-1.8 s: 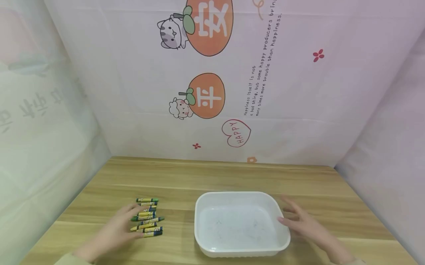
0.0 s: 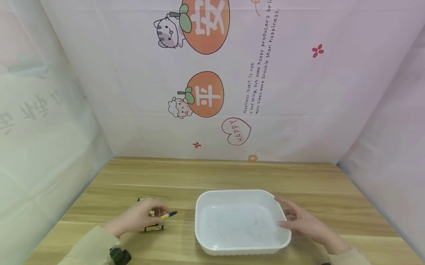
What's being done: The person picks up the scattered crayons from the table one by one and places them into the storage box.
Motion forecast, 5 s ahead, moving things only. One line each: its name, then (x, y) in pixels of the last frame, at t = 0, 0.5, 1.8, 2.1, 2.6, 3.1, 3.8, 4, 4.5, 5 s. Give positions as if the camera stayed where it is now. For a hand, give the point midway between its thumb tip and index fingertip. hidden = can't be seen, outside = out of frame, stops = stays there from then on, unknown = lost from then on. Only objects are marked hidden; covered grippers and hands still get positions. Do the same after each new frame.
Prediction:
dark blue crayon: (165, 216) (219, 192) (249, 215) stops
left hand: (171, 217) (224, 195) (254, 214) (252, 210) (235, 203) (203, 205) (168, 224) (164, 229) (162, 233) (159, 232)

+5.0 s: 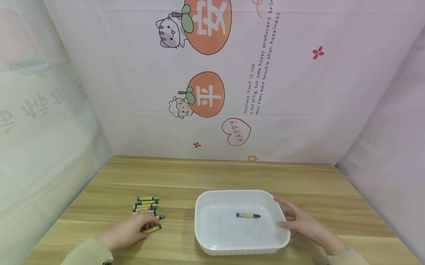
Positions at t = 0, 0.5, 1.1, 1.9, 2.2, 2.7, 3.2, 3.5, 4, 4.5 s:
yellow crayon: (150, 230) (151, 232) (176, 210) (242, 208) (246, 215) (249, 219) stops
left hand: (159, 231) (159, 230) (184, 209) (248, 209) (255, 215) (256, 217) (252, 209) (245, 203) (226, 201) (202, 205)

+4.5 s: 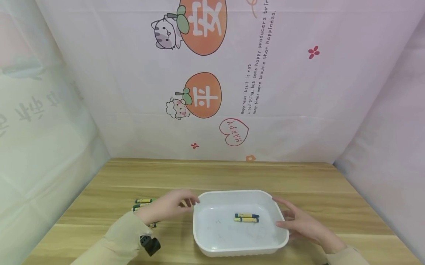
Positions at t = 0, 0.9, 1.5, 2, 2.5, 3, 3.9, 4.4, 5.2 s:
yellow crayon: hidden (145, 227) (144, 230) (145, 229) (147, 227) (160, 217) (229, 204) (242, 213) (245, 229)
left hand: (200, 206) (157, 229) (155, 230) (155, 229) (156, 226) (169, 215) (238, 204) (251, 214) (255, 218)

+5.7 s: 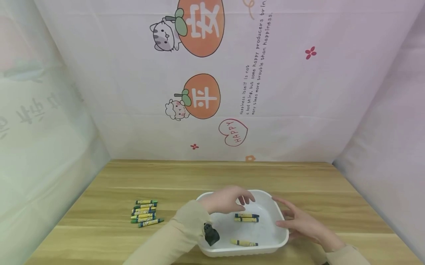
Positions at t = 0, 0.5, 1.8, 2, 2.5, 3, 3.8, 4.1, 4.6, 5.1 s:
gray-blue crayon: (151, 222) (151, 222) (151, 222) (151, 222) (150, 223) (150, 227) (168, 212) (193, 198) (232, 199) (245, 218)
left hand: (254, 207) (234, 202) (162, 218) (157, 224) (158, 227) (157, 229) (175, 212) (199, 199) (237, 200) (249, 218)

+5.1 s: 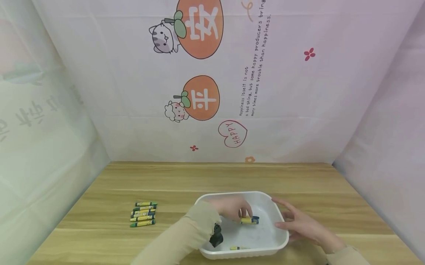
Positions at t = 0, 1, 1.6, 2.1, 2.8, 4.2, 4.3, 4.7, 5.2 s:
gray-blue crayon: (245, 220) (249, 245) stops
left hand: (249, 220) (248, 213) (229, 211) (207, 209) (167, 215) (150, 228) (151, 229) (150, 229) (160, 224)

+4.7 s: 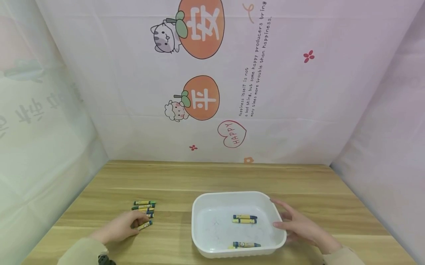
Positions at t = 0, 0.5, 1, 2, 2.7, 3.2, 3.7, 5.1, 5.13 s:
green crayon: (142, 227) (150, 223) (189, 208) (245, 221) (242, 232) stops
left hand: (149, 228) (159, 223) (197, 207) (250, 222) (251, 217) (239, 207) (215, 205) (154, 217) (154, 218)

